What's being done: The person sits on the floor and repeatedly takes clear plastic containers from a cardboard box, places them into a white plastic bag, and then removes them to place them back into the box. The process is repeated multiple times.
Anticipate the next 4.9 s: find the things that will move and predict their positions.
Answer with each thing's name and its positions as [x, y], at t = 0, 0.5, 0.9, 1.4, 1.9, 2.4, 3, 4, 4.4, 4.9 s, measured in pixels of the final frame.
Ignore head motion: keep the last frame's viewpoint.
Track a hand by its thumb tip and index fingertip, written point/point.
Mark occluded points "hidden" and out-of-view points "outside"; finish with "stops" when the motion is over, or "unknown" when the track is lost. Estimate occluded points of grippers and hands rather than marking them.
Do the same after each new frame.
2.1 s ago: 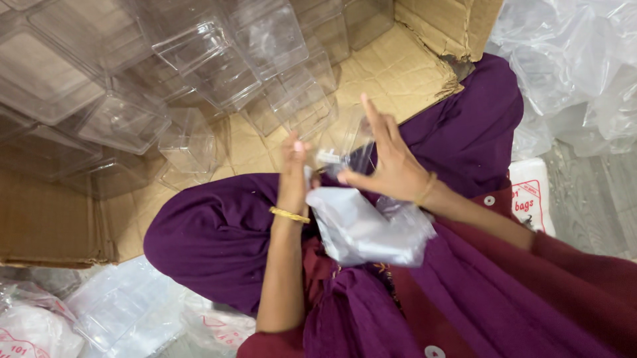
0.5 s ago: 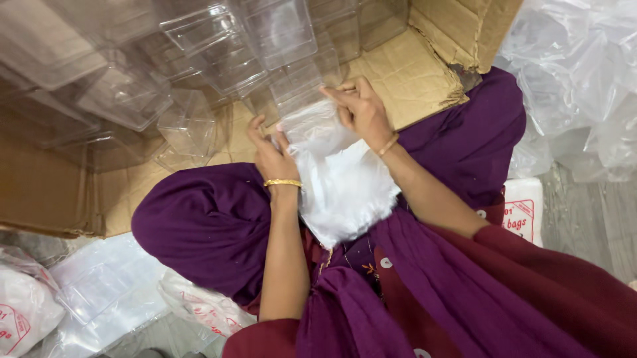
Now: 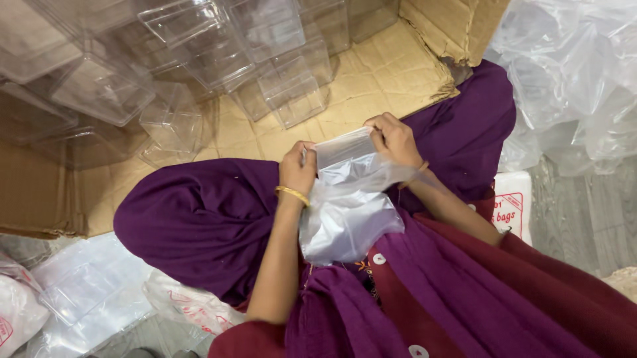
bunch of translucent plastic bags: [343, 224] [349, 225] [351, 224] [346, 230] [347, 223] [339, 228] [337, 223] [351, 198] [346, 204] [344, 207]
clear plastic container: [345, 164] [514, 57] hidden hidden hidden hidden hidden hidden hidden hidden
clear plastic container: [296, 97] [296, 97] [296, 97] [296, 97] [296, 97] [296, 97] [339, 152] hidden hidden hidden
translucent plastic bag: [358, 179] [514, 54] hidden hidden hidden hidden hidden hidden hidden hidden
translucent plastic bag: hidden hidden hidden hidden hidden [344, 189] [361, 188] hidden hidden hidden
left hand: [313, 146]/[317, 149] [342, 136]/[347, 131] [336, 133]/[349, 134] [341, 144]/[342, 139] [329, 148]/[330, 142] [291, 149]/[294, 158] [302, 138]/[309, 134] [332, 130]/[337, 118] [331, 135]/[330, 132] [294, 121]/[300, 128]
right hand: [369, 128]/[362, 125] [581, 65]/[554, 47] [444, 108]/[433, 86] [362, 162]/[356, 154] [355, 144]/[350, 137] [369, 131]/[363, 144] [368, 115]/[361, 108] unknown

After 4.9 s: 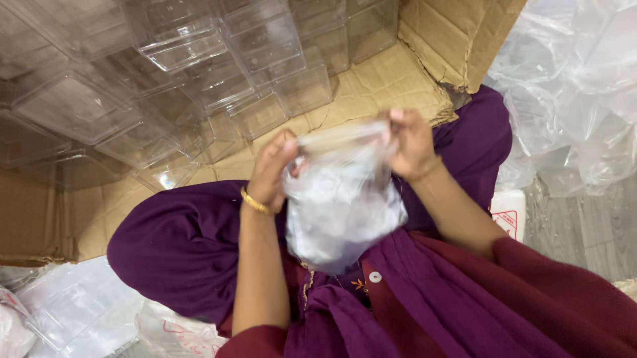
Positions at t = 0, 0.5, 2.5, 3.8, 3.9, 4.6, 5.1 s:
bunch of translucent plastic bags: [340, 224] [329, 204] [361, 213] [346, 231] [328, 224] [334, 242] [325, 260]
clear plastic container: [303, 87] [324, 118] hidden hidden hidden hidden hidden
clear plastic container: [259, 111] [259, 111] [259, 111] [259, 111] [259, 111] [359, 178] [360, 241]
translucent plastic bag: [340, 174] [331, 139] hidden hidden hidden hidden hidden
translucent plastic bag: hidden hidden hidden [349, 185] [359, 175] [376, 219] [357, 230]
left hand: [291, 137]/[297, 144] [282, 110]/[282, 99] [346, 151]/[352, 133] [302, 144]/[309, 154] [303, 131]/[300, 139] [323, 158]/[325, 153] [355, 142]/[359, 138]
right hand: [386, 115]/[384, 126] [361, 105]/[343, 81] [627, 4]/outside [391, 137]/[381, 149] [386, 112]/[378, 119] [387, 142]/[379, 137] [380, 176]/[359, 185]

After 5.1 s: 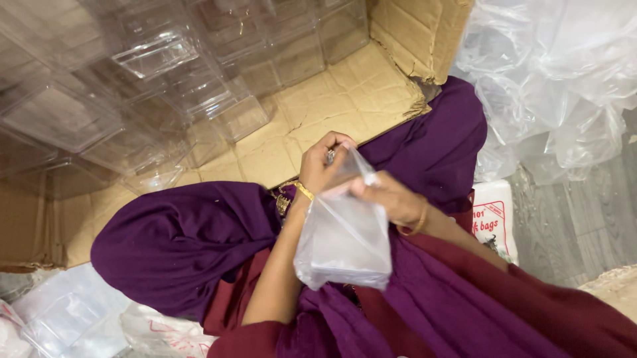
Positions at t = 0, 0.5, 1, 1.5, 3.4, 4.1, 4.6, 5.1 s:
bunch of translucent plastic bags: [317, 261] [353, 220] [340, 233] [302, 227] [342, 216] [324, 238] [318, 242] [306, 227]
translucent plastic bag: hidden hidden hidden hidden hidden [336, 188] [277, 229] [273, 169]
left hand: [340, 143]/[344, 139] [304, 136]/[330, 136] [326, 154]/[331, 156] [253, 146]/[246, 150] [311, 139]/[320, 138] [307, 166]/[314, 169] [255, 163]/[267, 172] [250, 148]/[233, 137]
right hand: [365, 174]/[345, 185] [529, 35]/outside [350, 155]/[346, 152] [306, 110]/[301, 110] [423, 99]/[421, 98] [348, 150]/[342, 159] [297, 180]/[299, 177] [290, 107]/[279, 97]

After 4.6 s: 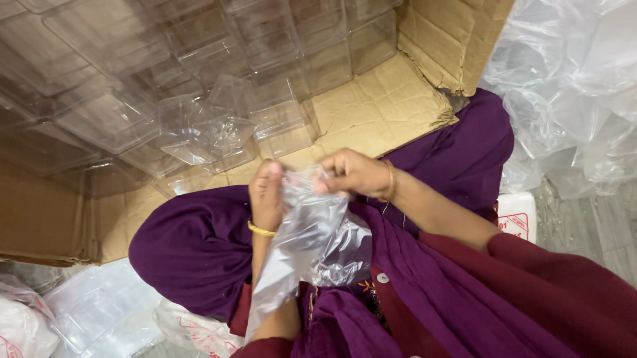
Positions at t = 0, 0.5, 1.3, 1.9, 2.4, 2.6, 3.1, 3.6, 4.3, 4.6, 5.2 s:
bunch of translucent plastic bags: [336, 249] [323, 233] [347, 251] [356, 254] [365, 248] [368, 246] [368, 227] [308, 143] [360, 186] [362, 202] [513, 82]
clear plastic container: [283, 129] [286, 133] [356, 186] [527, 73] hidden hidden hidden hidden hidden hidden hidden
clear plastic container: hidden hidden [277, 109] [277, 109] [277, 109] [277, 109] [277, 109] [282, 122] [354, 178] [355, 187] [522, 83]
translucent plastic bag: [297, 234] [292, 174] [358, 193] [522, 72] hidden hidden hidden hidden hidden hidden hidden
left hand: [277, 168]/[288, 178] [271, 153]/[255, 142] [325, 168]/[329, 162] [355, 156]/[360, 145] [322, 146]/[343, 135] [335, 162]/[336, 143] [326, 170]/[339, 168] [265, 137]/[258, 132] [317, 168]/[324, 164] [318, 166]/[321, 164] [324, 155]/[325, 148]
right hand: [317, 186]/[319, 183] [312, 115]/[302, 105] [378, 155]/[369, 152] [599, 61]/[568, 43] [374, 179]/[367, 149] [358, 172]/[355, 167] [368, 155]/[359, 160] [308, 100]/[295, 90] [378, 153]/[373, 150] [377, 156]/[372, 153] [565, 73]/[547, 69]

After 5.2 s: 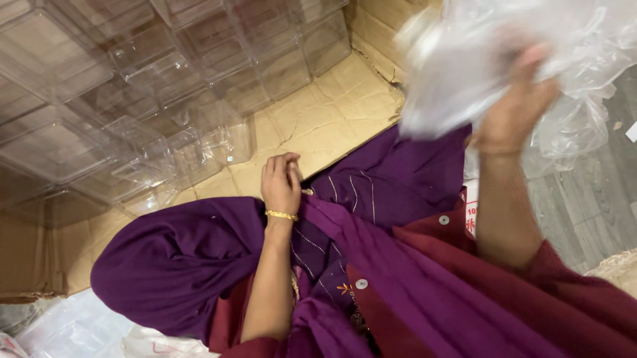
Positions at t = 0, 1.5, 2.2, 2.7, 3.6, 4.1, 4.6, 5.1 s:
clear plastic container: hidden [129, 145] [160, 150] [166, 161] [144, 166] stops
clear plastic container lid: hidden hidden hidden hidden hidden hidden [303, 152] [333, 116]
left hand: [297, 159]/[297, 152] [153, 161]/[114, 159] [214, 135]/[190, 116] [221, 154]/[188, 141] [136, 169]/[125, 175] [233, 178]/[220, 178] [209, 173]/[196, 167] [115, 160]/[47, 155]
right hand: [514, 57]/[498, 54] [383, 65]/[405, 21] [298, 111]/[277, 78] [314, 87]/[309, 58] [344, 116]/[346, 107] [339, 112]/[340, 104] [311, 177]/[303, 126] [330, 142]/[338, 86]

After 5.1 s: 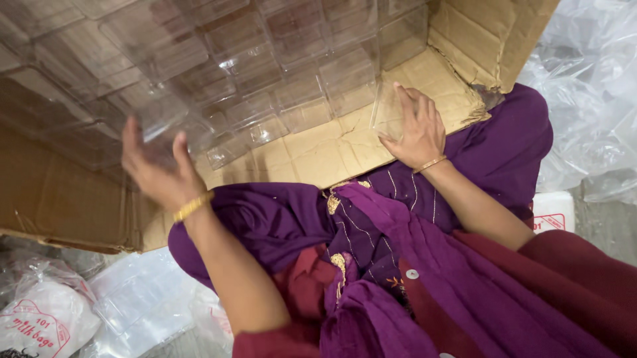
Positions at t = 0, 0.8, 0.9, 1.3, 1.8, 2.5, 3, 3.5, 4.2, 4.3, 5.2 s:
clear plastic container lid: [388, 111] [395, 107] [394, 107] [419, 97] [426, 81] [385, 168] [394, 197] [400, 223] [374, 213] [351, 169] [381, 79]
clear plastic container body: hidden hidden hidden hidden hidden [336, 204] [363, 224] [373, 231] [356, 217] [334, 175] [380, 90]
left hand: [185, 134]/[132, 124] [187, 166]/[180, 168] [189, 174]/[187, 171] [121, 205]/[109, 200] [225, 326]/[211, 324] [312, 198]/[305, 168] [334, 213]/[352, 186] [351, 211]/[369, 189] [329, 185]/[338, 176] [272, 151]/[254, 145] [213, 129]/[216, 142]
right hand: [380, 137]/[398, 82] [381, 129]/[404, 76] [382, 128]/[403, 75] [395, 123]/[429, 61] [435, 85]/[443, 41] [366, 230]/[379, 121] [400, 245]/[389, 152] [412, 270]/[384, 183] [379, 256]/[367, 160] [347, 213]/[352, 124] [392, 88]/[408, 47]

